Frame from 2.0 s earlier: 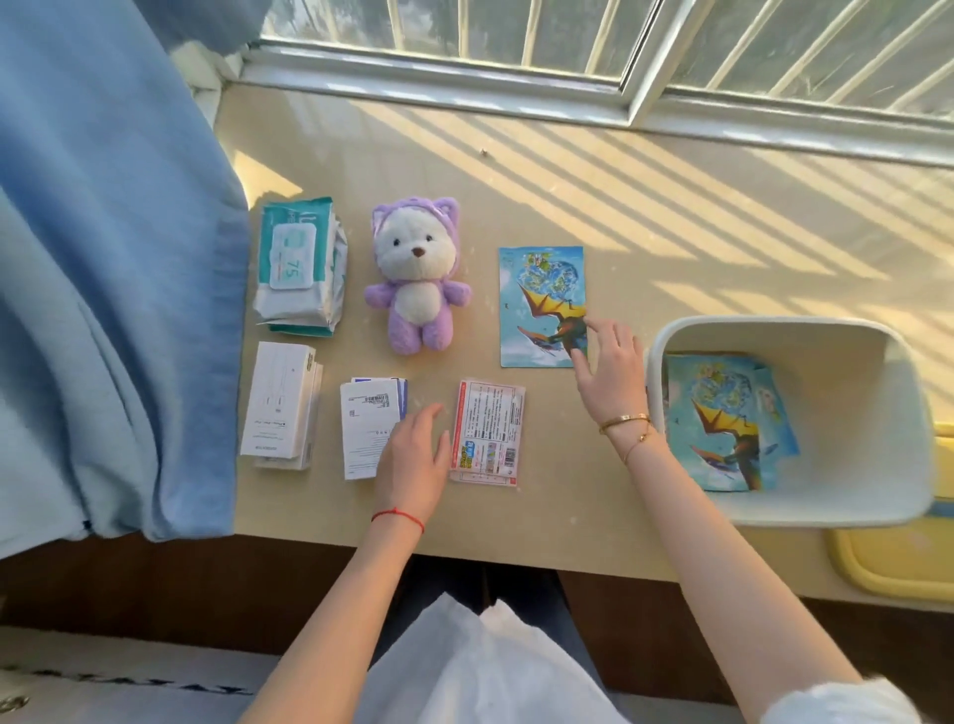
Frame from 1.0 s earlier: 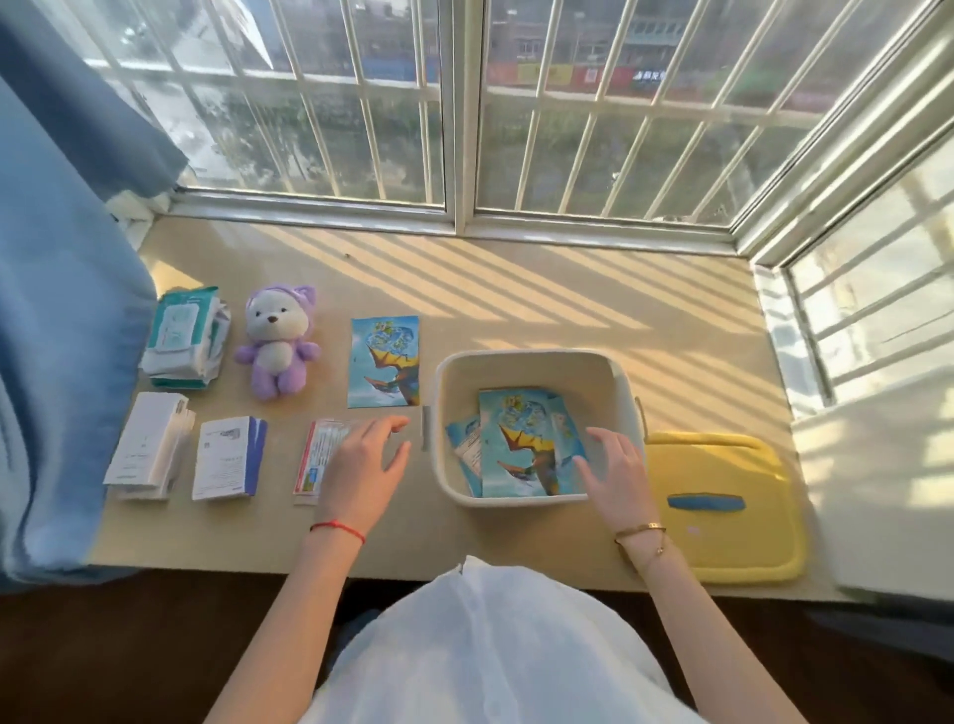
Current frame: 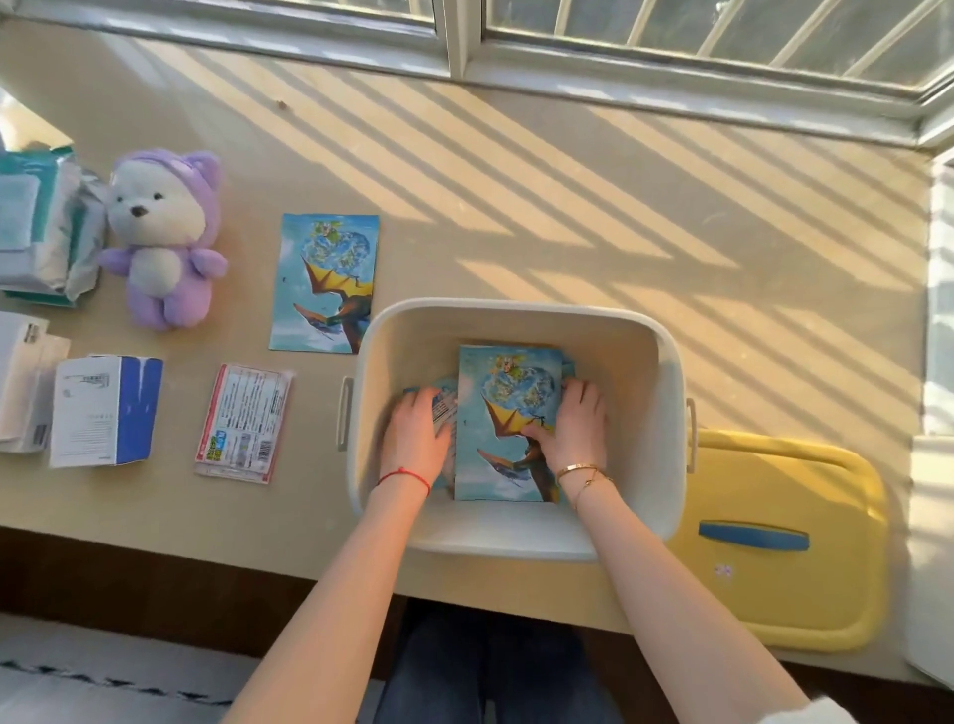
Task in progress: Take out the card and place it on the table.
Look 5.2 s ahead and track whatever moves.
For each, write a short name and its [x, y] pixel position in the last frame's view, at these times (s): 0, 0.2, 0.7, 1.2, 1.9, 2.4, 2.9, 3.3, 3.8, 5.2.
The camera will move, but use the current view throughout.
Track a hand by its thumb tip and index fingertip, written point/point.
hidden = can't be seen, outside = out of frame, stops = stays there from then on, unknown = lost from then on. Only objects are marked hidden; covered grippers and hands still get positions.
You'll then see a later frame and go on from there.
blue pterosaur card: [508, 422] [519, 423] [563, 439] [578, 495] [187, 339] [276, 275] [302, 286] stops
blue pterosaur card: hidden hidden [473, 417] [473, 417] [473, 417] [473, 417] [473, 417] [473, 417] [473, 417] [495, 425]
red and white card packet: [444, 418] [450, 429] [454, 416] [291, 491] [47, 442] [211, 413] [231, 414] [235, 422] stops
left hand: [444, 422]/[438, 394] [447, 429]/[440, 395] [432, 420]/[434, 413] [245, 511]/[230, 466] outside [169, 414]/[181, 389] [184, 414]/[180, 380] [94, 404]/[101, 369] [17, 477]/[30, 430] [470, 414]/[461, 369]
right hand: [523, 426]/[568, 391] [553, 419]/[575, 401] [600, 420]/[621, 375] [636, 469]/[654, 391] [245, 320]/[239, 240] [301, 266]/[305, 221] [330, 277]/[346, 238] [254, 332]/[263, 293] [387, 543]/[403, 494] [565, 409]/[573, 386]

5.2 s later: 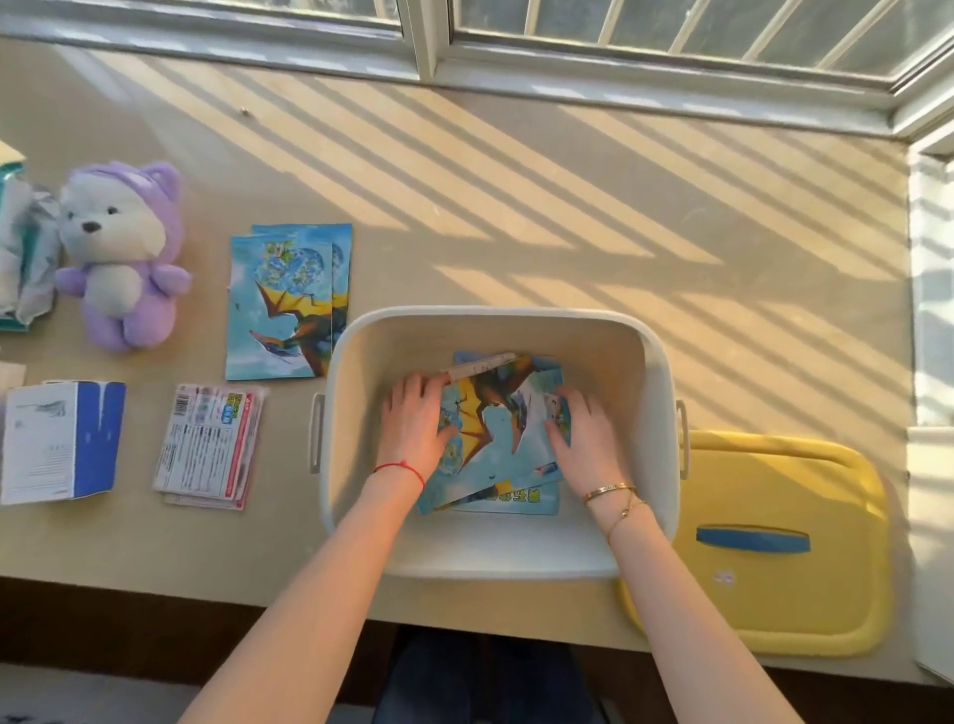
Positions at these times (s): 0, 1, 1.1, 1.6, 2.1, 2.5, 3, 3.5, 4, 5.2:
blue pterosaur card: [480, 436] [423, 412] [419, 414] [341, 460] [84, 542] outside [226, 286] [263, 300] stops
red and white card packet: hidden [515, 415] [513, 414] [537, 436] [384, 472] [190, 377] [222, 322] [195, 388] [180, 432] [195, 443]
left hand: [453, 426]/[443, 379] [402, 438]/[388, 423] [396, 441]/[382, 425] [318, 510]/[293, 486] [10, 630]/outside outside [190, 296]/[192, 291] [105, 327]/[117, 302] outside [413, 483]/[412, 435]
right hand: [551, 416]/[559, 391] [519, 426]/[531, 389] [523, 424]/[535, 393] [559, 460]/[577, 411] [389, 547]/[430, 454] [158, 425]/[217, 358] [194, 341]/[250, 309] [178, 406]/[198, 373] [177, 462]/[216, 425] [628, 513]/[637, 464]

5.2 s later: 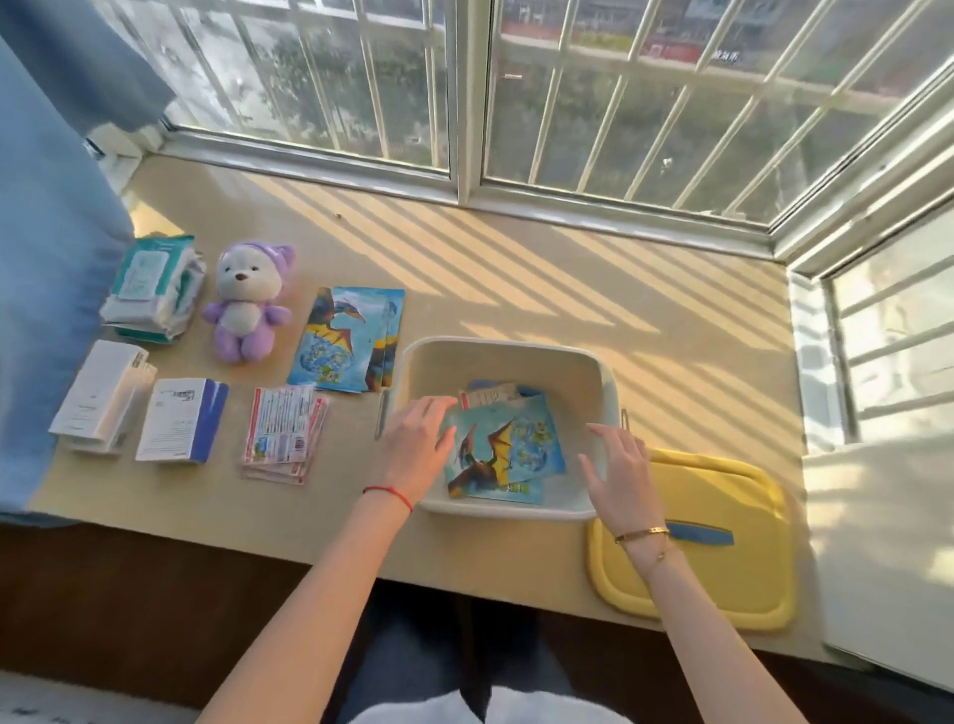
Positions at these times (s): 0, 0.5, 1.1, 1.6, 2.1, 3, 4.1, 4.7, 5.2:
blue pterosaur card: [502, 445] [506, 445] [469, 385] [421, 381] [417, 389] [243, 352] [342, 337] stops
red and white card packet: [489, 396] [489, 396] [489, 396] [494, 424] [517, 419] [370, 384] [307, 381] [273, 426] [279, 423]
left hand: [452, 428]/[452, 401] [477, 429]/[473, 402] [440, 398]/[441, 388] [397, 410]/[393, 389] [400, 417]/[393, 396] [204, 382]/[196, 359] [241, 338]/[244, 320] [131, 406]/[140, 387] [177, 398]/[185, 375]
right hand: [583, 460]/[589, 430] [555, 424]/[560, 399] [532, 418]/[537, 398] [495, 428]/[525, 395] [530, 412]/[536, 400] [385, 370]/[387, 356] [311, 369]/[320, 357] [286, 418]/[307, 397] [395, 451]/[412, 421]

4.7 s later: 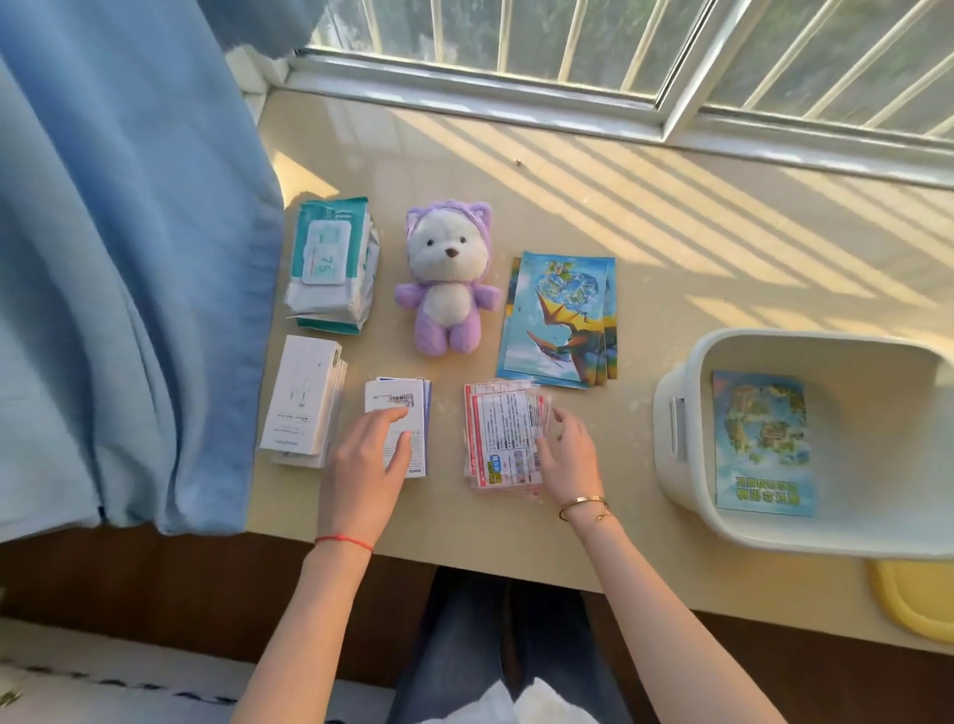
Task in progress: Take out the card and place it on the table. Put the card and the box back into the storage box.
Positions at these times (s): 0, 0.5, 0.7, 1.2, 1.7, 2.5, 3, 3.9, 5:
blue island picture card: [763, 443] [763, 443] [763, 443] [763, 443] [756, 444] [736, 446] outside [572, 311] [555, 310]
left hand: [403, 436]/[404, 411] [532, 449]/[532, 417] [647, 463]/[649, 429] [791, 475]/[788, 445] [762, 455]/[757, 429] [747, 463]/[745, 435] [749, 523]/[747, 487] [405, 394]/[409, 364] [493, 428]/[482, 401]
right hand: [540, 434]/[554, 406] [789, 504]/[805, 465] [893, 508]/[909, 470] [817, 454]/[841, 438] [776, 436]/[802, 421] [766, 430]/[772, 413] outside [604, 294]/[604, 290] [603, 405]/[610, 381]

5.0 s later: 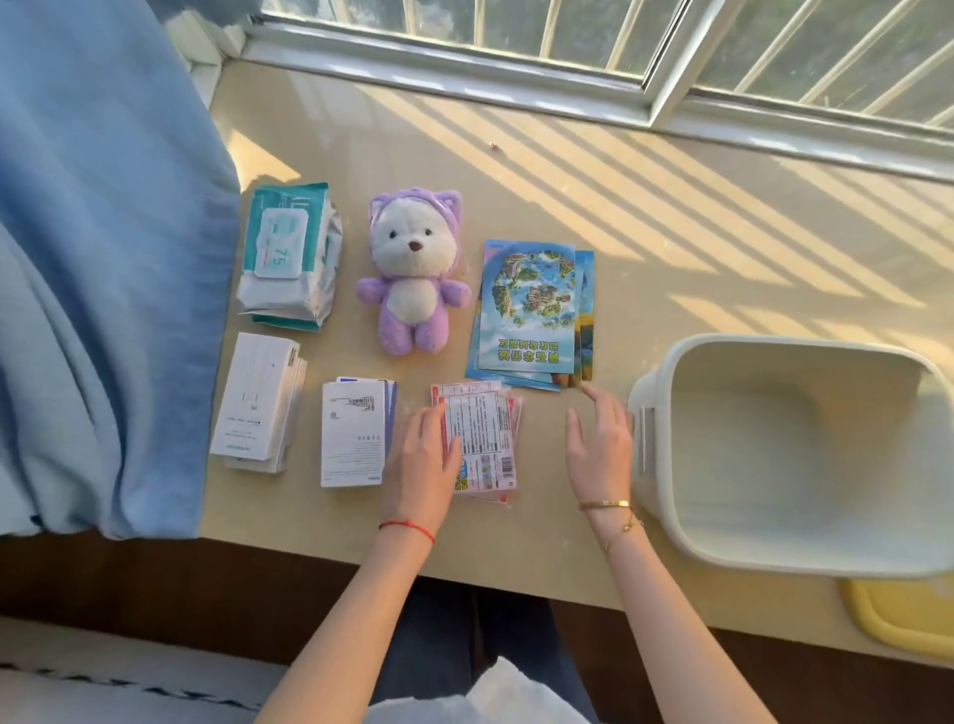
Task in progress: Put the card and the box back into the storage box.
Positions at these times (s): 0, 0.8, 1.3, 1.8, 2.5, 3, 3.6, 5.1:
blue island picture card: [528, 307] [528, 307] [528, 307] [529, 301] [533, 299] [534, 309] [534, 306] outside
red and white card packet: [480, 439] [478, 440] [474, 435] [453, 391] [457, 377] [445, 386] [430, 381] [819, 504]
left hand: [455, 436]/[445, 406] [489, 455]/[438, 422] [481, 452]/[435, 386] [461, 404]/[412, 345] [461, 384]/[401, 312] [448, 394]/[398, 326] [434, 389]/[383, 318] [829, 519]/[771, 411]
right hand: [572, 412]/[581, 386] [568, 453]/[571, 432] [562, 413]/[574, 391] [533, 342]/[593, 318] [543, 343]/[573, 321] [552, 360]/[579, 325] [543, 352]/[578, 308] outside

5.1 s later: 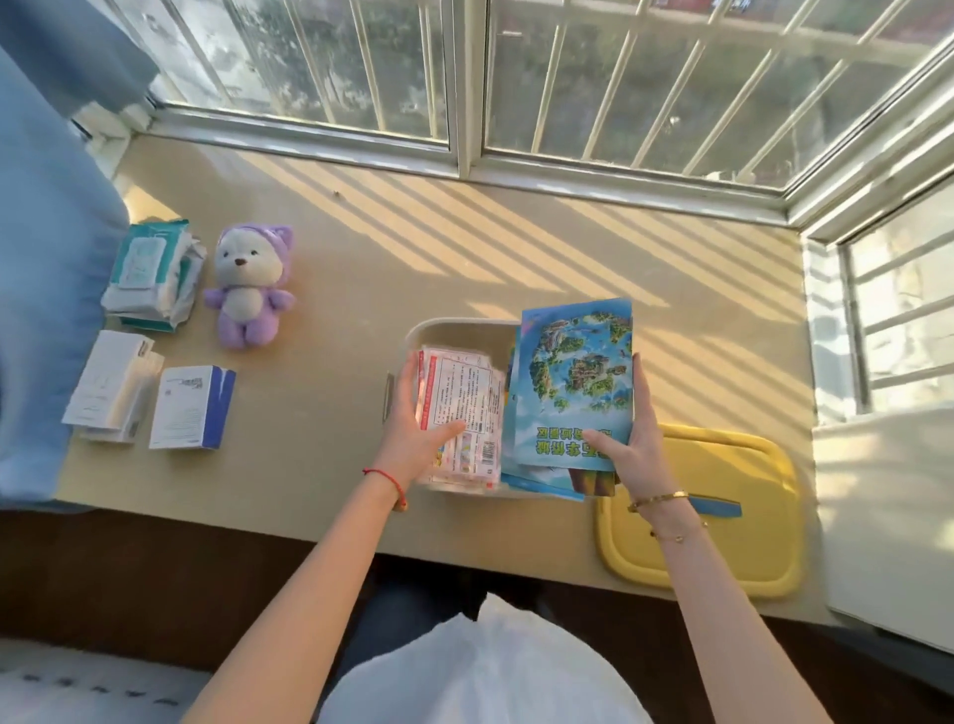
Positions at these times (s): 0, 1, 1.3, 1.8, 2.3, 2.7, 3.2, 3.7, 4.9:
blue island picture card: [572, 387] [535, 409] stops
white and blue box with black print: [185, 406] [185, 406] [185, 406] [185, 406] [185, 406] [185, 406] [189, 403] [238, 395] [227, 418]
white and blue box with red label: [224, 408] [224, 408] [224, 408] [224, 408] [224, 408] [216, 406] [206, 405] [196, 403] [127, 392]
left hand: [464, 430]/[419, 351] [455, 422]/[430, 380] [454, 416]/[447, 384] [313, 491]/[306, 455] [34, 495]/[26, 462] outside [68, 402]/[73, 379] [175, 408]/[160, 391] [84, 412]/[85, 365]
right hand: [584, 435]/[631, 359] [555, 430]/[585, 393] [580, 420]/[585, 394] [546, 444]/[544, 410] [328, 420]/[326, 388] [159, 418]/[180, 394] [163, 408]/[212, 386] [222, 398]/[253, 383] [208, 423]/[250, 402]

